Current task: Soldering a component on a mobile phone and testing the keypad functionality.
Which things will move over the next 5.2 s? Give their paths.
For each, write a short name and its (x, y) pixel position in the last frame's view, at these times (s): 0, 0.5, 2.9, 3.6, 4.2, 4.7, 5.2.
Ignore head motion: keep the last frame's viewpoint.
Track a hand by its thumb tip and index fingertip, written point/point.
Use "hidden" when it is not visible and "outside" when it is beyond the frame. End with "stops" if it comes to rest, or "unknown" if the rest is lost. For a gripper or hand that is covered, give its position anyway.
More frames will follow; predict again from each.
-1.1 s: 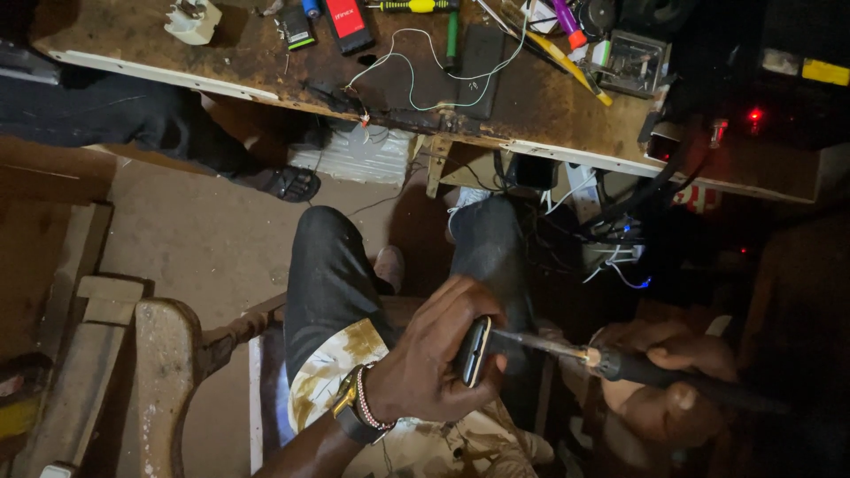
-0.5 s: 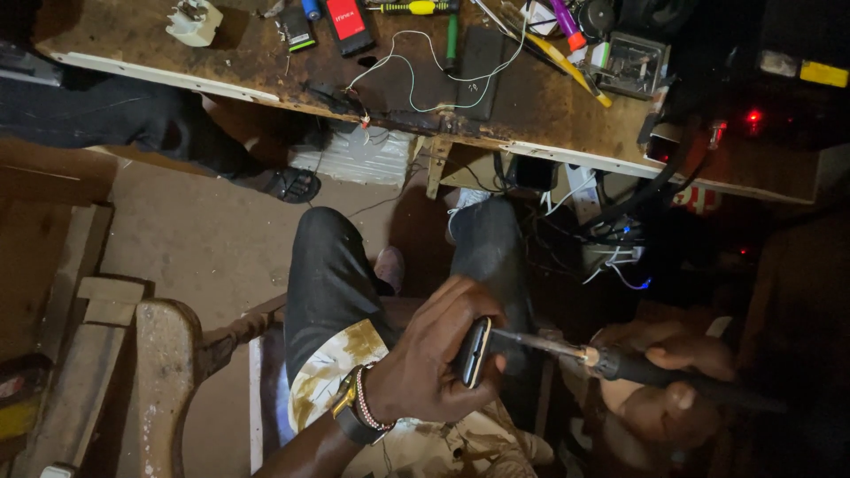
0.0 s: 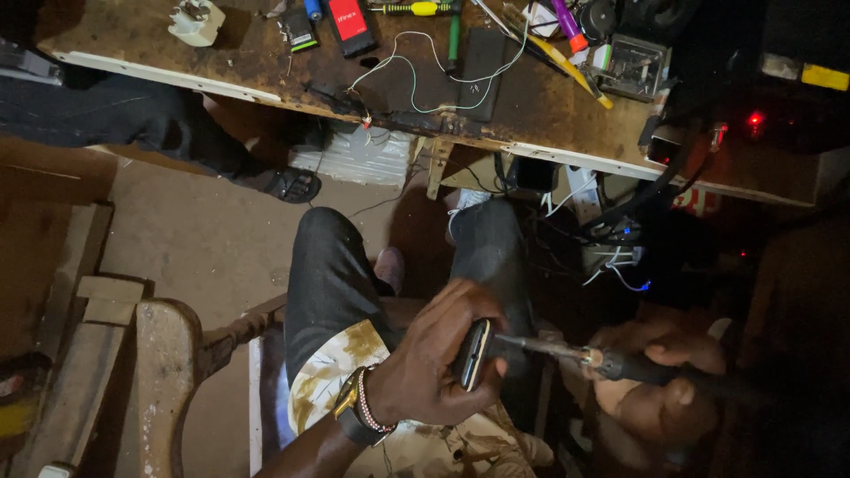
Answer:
black keypad mobile phone: (475, 355) (459, 338) (411, 337) (389, 344) (430, 298) (440, 296) (437, 294)
black-handled soldering iron: (637, 368) (635, 351) hidden hidden hidden hidden hidden
left hand: (501, 357)/(504, 333) (472, 319)/(499, 310) (402, 300)/(423, 328) (327, 280)/(392, 301) (368, 275)/(390, 249) (393, 312)/(404, 266) (393, 312)/(387, 288)
right hand: (684, 388)/(656, 356) (689, 373)/(663, 344) outside (434, 384)/(427, 345) (439, 305)/(432, 281) (456, 302)/(456, 276) (455, 307)/(451, 282)

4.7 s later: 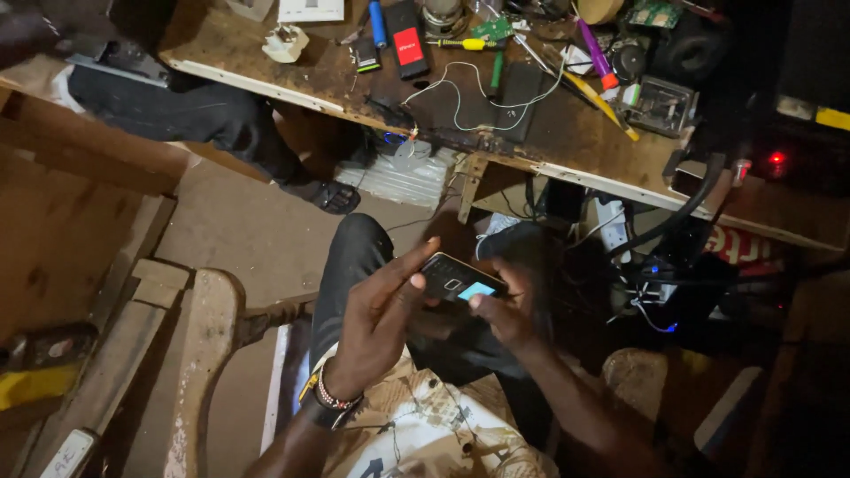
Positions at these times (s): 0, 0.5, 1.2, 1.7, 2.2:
left hand: (418, 276)/(432, 238) (417, 280)/(415, 259) (424, 299)/(429, 272) (417, 273)/(417, 267) (410, 274)/(411, 277)

